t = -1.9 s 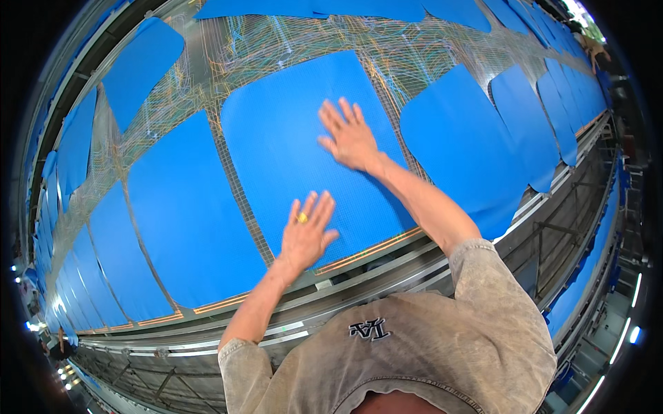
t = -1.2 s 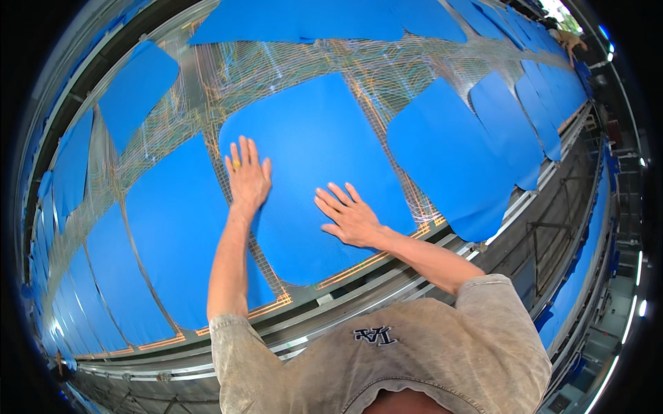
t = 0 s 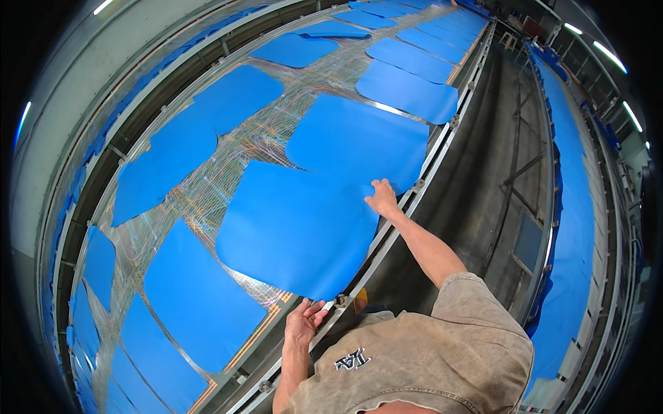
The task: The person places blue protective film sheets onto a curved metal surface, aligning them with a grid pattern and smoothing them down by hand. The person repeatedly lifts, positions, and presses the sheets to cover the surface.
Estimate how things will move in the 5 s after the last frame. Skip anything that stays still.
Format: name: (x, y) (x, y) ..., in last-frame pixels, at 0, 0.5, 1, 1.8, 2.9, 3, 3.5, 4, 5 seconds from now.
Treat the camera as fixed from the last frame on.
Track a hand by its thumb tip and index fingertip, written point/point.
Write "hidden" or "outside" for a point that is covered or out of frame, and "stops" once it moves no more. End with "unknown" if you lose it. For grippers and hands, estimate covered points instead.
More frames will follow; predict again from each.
blue film sheet: (298, 230) (294, 231) (282, 225) (247, 176) (255, 197) (260, 199) (270, 183) (274, 181) (256, 216)
left hand: (304, 299)/(312, 302) (311, 290)/(314, 297) (292, 279)/(302, 290) (146, 250)/(144, 247) (241, 256)/(247, 261) (250, 259)/(256, 263) (271, 237)/(271, 240) (275, 233)/(275, 239) (252, 288)/(258, 294)
right hand: (366, 198)/(373, 186) (338, 183)/(343, 184) (310, 159)/(316, 164) (320, 51)/(320, 58) (329, 173)/(337, 172) (334, 179)/(340, 178) (333, 183)/(336, 184) (331, 182)/(336, 183) (323, 195)/(328, 198)

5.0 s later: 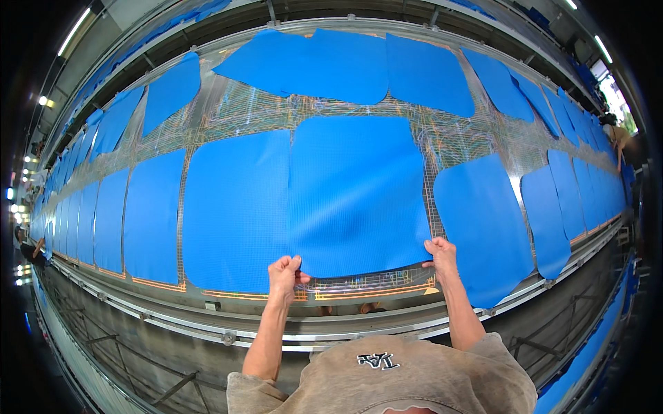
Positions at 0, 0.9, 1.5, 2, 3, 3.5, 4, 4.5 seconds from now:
left hand: (297, 255)/(298, 266) (301, 270)/(303, 280) (302, 273)/(302, 284) (310, 270)/(306, 275) (301, 273)/(300, 285) (297, 275)/(298, 284) stops
right hand: (426, 240)/(427, 246) (427, 259)/(427, 262) (427, 262)/(427, 267) (430, 261)/(431, 266) (427, 261)/(427, 266) (425, 265)/(427, 269) (425, 268)/(426, 273) (423, 269)/(425, 275)

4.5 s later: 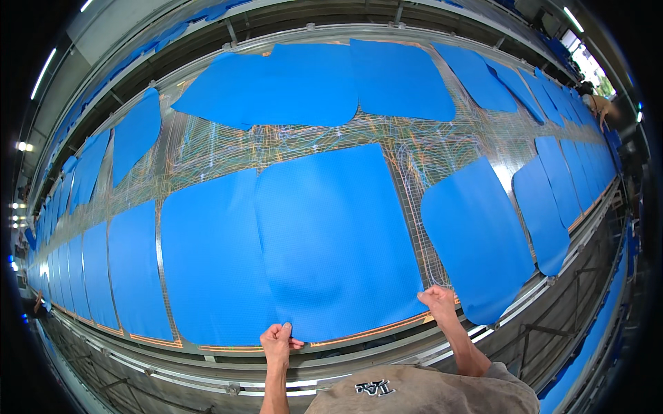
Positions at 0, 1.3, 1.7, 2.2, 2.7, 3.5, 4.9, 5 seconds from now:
left hand: (287, 323)/(290, 331) (279, 310)/(277, 308) (262, 212)/(258, 219) (259, 188)/(256, 192) (259, 188)/(256, 193) (262, 187)/(258, 192) (265, 257)/(266, 260) (267, 268)/(268, 270)
right hand: (419, 295)/(422, 300) (415, 278)/(418, 275) (394, 181)/(395, 180) (386, 166)/(387, 167) (386, 166)/(388, 167) (389, 165)/(391, 167) (414, 205)/(418, 196) (421, 217)/(424, 210)

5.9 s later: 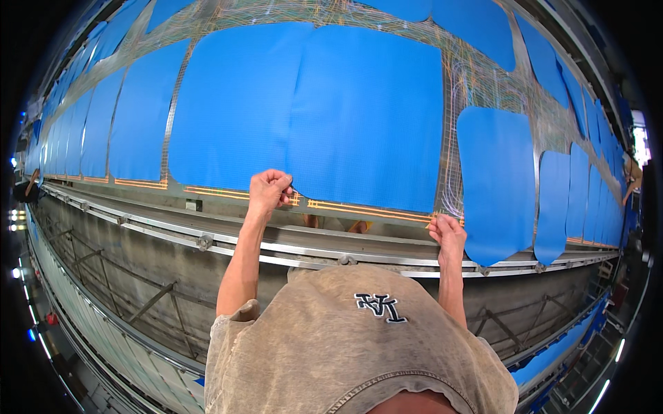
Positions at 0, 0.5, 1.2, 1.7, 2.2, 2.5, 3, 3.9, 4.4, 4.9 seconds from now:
left hand: (290, 176)/(289, 180) (294, 166)/(292, 173) (292, 170)/(289, 176) (292, 170)/(287, 176) (287, 171)/(283, 176) (286, 172)/(282, 177) (288, 172)/(284, 177) (330, 178)/(329, 158) (361, 93)/(349, 65) (348, 59)/(331, 38)
right hand: (440, 217)/(438, 215) (440, 213)/(439, 213) (441, 212)/(440, 213) (440, 214)/(439, 215) (438, 215)/(436, 215) (438, 214)/(436, 214) (376, 148)/(389, 119) (319, 183)/(301, 160) (352, 56)/(350, 41) (407, 67)/(421, 56)

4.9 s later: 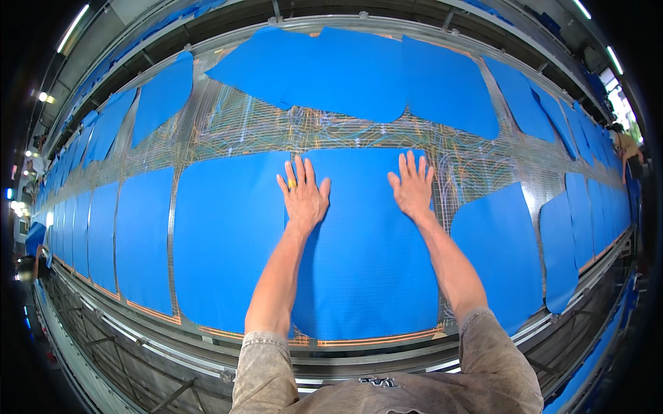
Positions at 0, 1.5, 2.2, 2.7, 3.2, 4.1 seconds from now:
blue film sheet: (499, 254) (499, 254) (499, 254) (499, 254) (478, 257) (511, 268)
right hand: (389, 177)/(402, 158) (364, 186)/(372, 163) (359, 375)/(346, 359) unknown

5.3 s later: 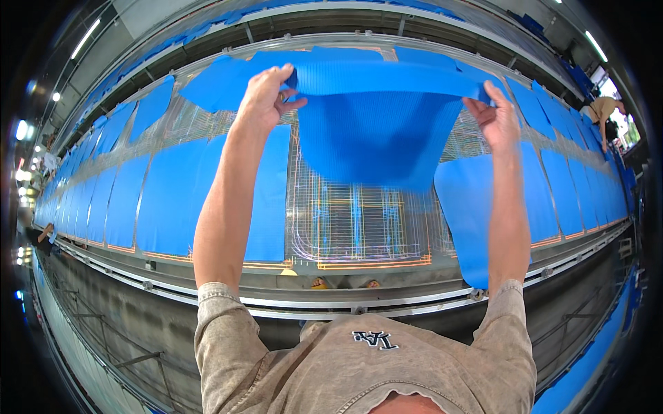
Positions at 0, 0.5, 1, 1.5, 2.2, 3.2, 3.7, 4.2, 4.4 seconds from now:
blue film sheet: (378, 122) (360, 163) (356, 187) (358, 194) (356, 199) (353, 204) (352, 204) (355, 202) (357, 200)
left hand: (288, 67)/(291, 74) (299, 188)/(298, 198) (300, 229)/(299, 238) (300, 243)/(299, 252) (298, 250)/(297, 258) (297, 257)/(296, 265) (297, 258)/(296, 266) (300, 252)/(300, 260) (302, 252)/(302, 260)
right hand: (486, 85)/(485, 87) (435, 194)/(433, 196) (419, 234)/(420, 240) (417, 243)/(417, 248) (416, 250)/(417, 254) (416, 259)/(419, 264) (417, 258)/(420, 263) (421, 253)/(424, 257) (424, 252)/(427, 256)

